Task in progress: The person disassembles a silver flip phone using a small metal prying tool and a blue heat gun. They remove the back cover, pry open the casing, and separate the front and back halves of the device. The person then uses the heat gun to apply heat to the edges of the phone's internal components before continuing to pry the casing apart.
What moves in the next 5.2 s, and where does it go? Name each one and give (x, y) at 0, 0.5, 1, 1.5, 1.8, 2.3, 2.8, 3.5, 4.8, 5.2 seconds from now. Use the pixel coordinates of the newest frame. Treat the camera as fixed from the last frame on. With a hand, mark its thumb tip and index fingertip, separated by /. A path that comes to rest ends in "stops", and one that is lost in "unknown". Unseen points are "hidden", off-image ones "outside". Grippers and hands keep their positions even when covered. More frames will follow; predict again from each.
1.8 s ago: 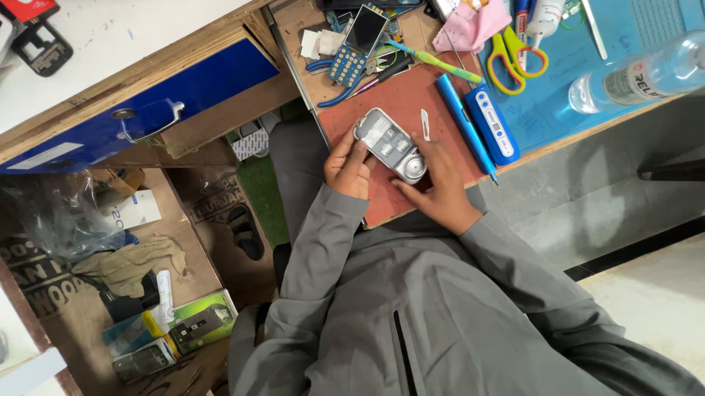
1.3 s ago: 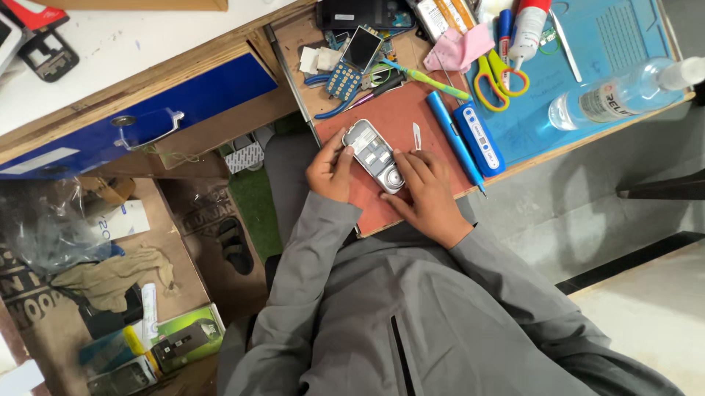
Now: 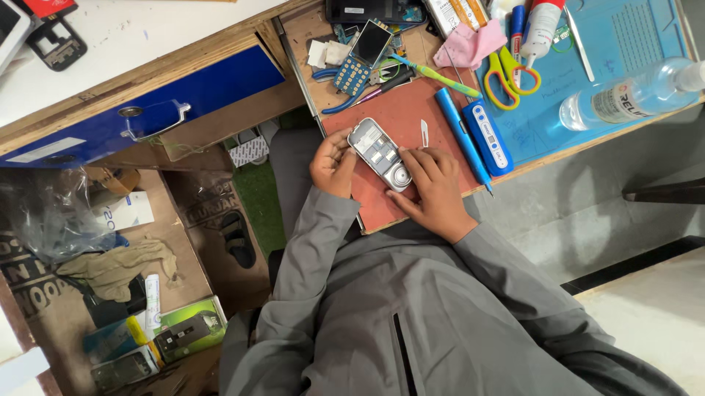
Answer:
silver phone body: (380, 154) (376, 165) (367, 166) (369, 168) (372, 168) (371, 169) (370, 168) (375, 170) stops
small metal prying blade: (424, 133) (424, 133) (424, 133) (422, 130) (417, 132) (398, 175) (396, 184) (394, 180) (409, 171) (402, 179)
left hand: (353, 149)/(350, 130) (375, 162)/(378, 139) (365, 159)/(356, 145) (371, 163)/(358, 147) (373, 167)/(355, 146) (380, 175)/(361, 154) stops
right hand: (390, 194)/(402, 149) (389, 213)/(391, 174) (424, 178)/(423, 163) (423, 143)/(429, 144) (419, 142)/(429, 141) (402, 181)/(396, 170) (402, 186)/(399, 178) (412, 188)/(399, 180) (420, 172)/(420, 168) (413, 178)/(411, 175)

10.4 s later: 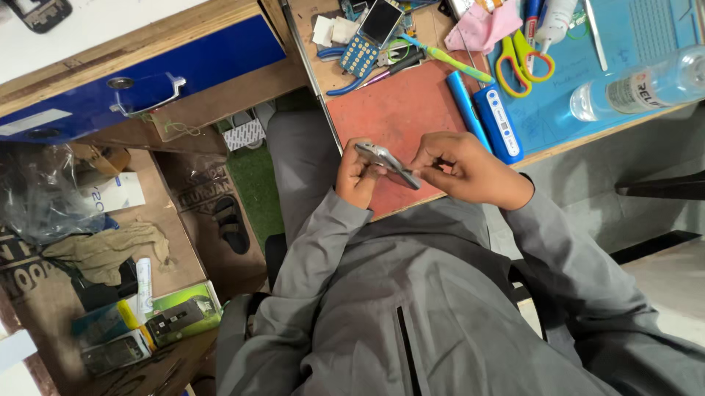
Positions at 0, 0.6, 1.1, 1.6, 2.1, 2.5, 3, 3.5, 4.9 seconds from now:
silver phone body: (387, 164) (381, 153) (387, 159) (388, 161) (382, 155) (385, 156) (388, 162) (383, 158) (428, 117)
silver phone front cover with keypad: hidden hidden hidden hidden hidden hidden hidden (371, 170) (388, 134)
small metal prying blade: (412, 171) (405, 160) (411, 166) (408, 166) (409, 164) (406, 164) (402, 163) (400, 154) hidden
left hand: (382, 165)/(373, 144) (385, 162)/(373, 144) (384, 164)/(372, 146) (385, 164)/(374, 144) (383, 164)/(372, 146) (387, 163)/(377, 144) (386, 164)/(374, 141) (399, 174)/(371, 129) (389, 138)/(387, 118)
right hand: (421, 175)/(418, 172) (407, 170)/(412, 178) (422, 170)/(424, 170) (415, 169)/(413, 167) (413, 168)/(416, 164) (417, 170)/(414, 164) (407, 164)/(408, 164) (411, 152)/(401, 148) (446, 141)/(434, 131)

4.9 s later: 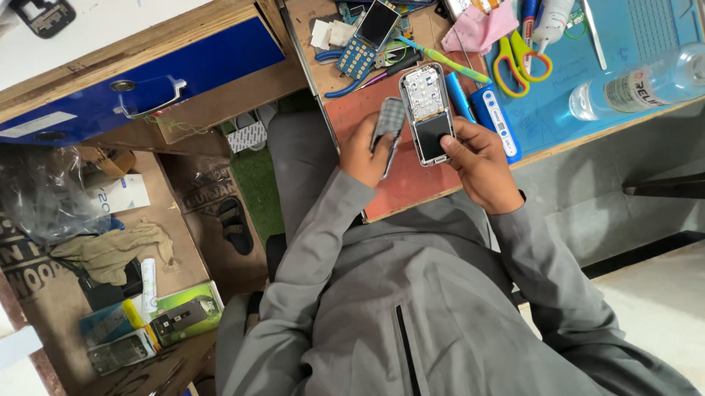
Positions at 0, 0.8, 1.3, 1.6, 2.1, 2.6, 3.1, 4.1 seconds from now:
silver phone body: (427, 114) (414, 117) (413, 121) (415, 125) (419, 142) (422, 143) (420, 149) (426, 166)
silver phone front cover with keypad: (386, 132) (397, 149) (379, 131) stops
left hand: (389, 137)/(386, 117) (393, 139)/(399, 119) (396, 147)/(401, 136) (397, 153)/(401, 146) (405, 170)/(406, 163) (401, 169)/(406, 170) (396, 169)/(399, 174) (392, 182)/(400, 188)
right hand: (446, 139)/(433, 128) (432, 149)/(426, 132) (435, 152)/(425, 139) (437, 154)/(426, 139) (451, 165)/(429, 155) (449, 173)/(432, 156) (442, 186)/(437, 172) (447, 219)/(444, 191)

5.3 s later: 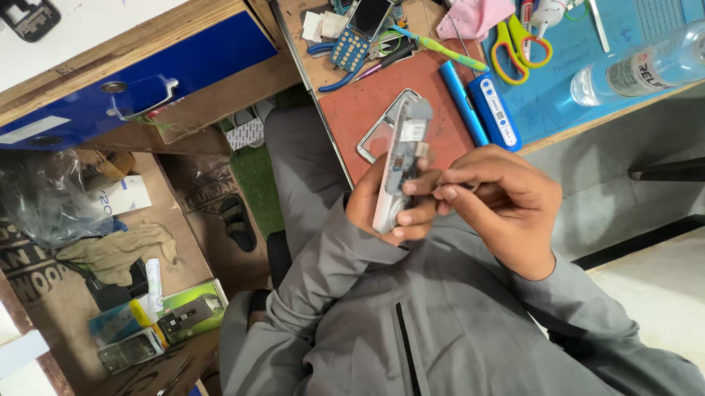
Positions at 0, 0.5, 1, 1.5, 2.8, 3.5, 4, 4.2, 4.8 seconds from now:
silver phone body: (402, 165) (408, 168) (406, 156) (395, 143) (405, 149) (404, 148) (406, 151) (396, 145) (415, 162)
small metal prying blade: (443, 185) (457, 188) (446, 167) (468, 161) (456, 168) (455, 166) (444, 176) (464, 164) (450, 165)
left hand: (395, 146)/(422, 166) (394, 153)/(426, 176) (392, 142)/(409, 132) (377, 139)/(398, 117) (366, 143)/(400, 127) (367, 140)/(405, 122) (383, 140)/(404, 120) (373, 138)/(393, 122) (393, 180)/(407, 139)
right hand: (450, 190)/(451, 175) (454, 190)/(455, 178) (460, 171)/(460, 162) (454, 161)/(462, 151) (442, 172)/(443, 172) (440, 170)/(442, 171) (446, 177)/(449, 173) (465, 161)/(475, 158) (454, 169)/(474, 176)

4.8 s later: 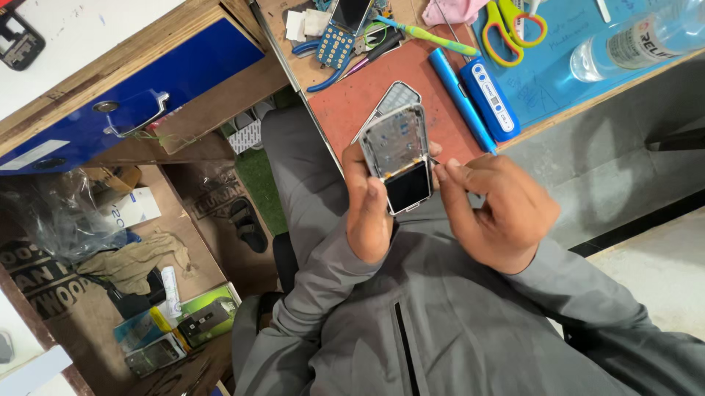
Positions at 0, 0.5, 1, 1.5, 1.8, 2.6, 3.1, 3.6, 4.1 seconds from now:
silver phone body: (398, 162) (395, 161) (408, 162) (422, 164) (413, 173) (404, 165) (383, 139) (363, 134) (357, 135)
small metal prying blade: (435, 162) (440, 156) (433, 161) hidden hidden hidden (446, 149) (428, 197) (416, 203)
left hand: (373, 183)/(389, 137) (363, 174)/(387, 141) (371, 190)/(398, 144) (370, 188)/(418, 144) (350, 166)/(419, 156) (321, 141)/(410, 134) (299, 141)/(365, 95) (301, 153)/(356, 95) (310, 171)/(335, 106)
right hand: (441, 165)/(460, 171) (447, 163)/(451, 163) (461, 163)/(447, 154) (469, 178)/(438, 166) (461, 175)/(436, 174) (454, 161)/(434, 159) (462, 139)/(453, 134) (435, 204)/(436, 192) (433, 208)/(432, 200)

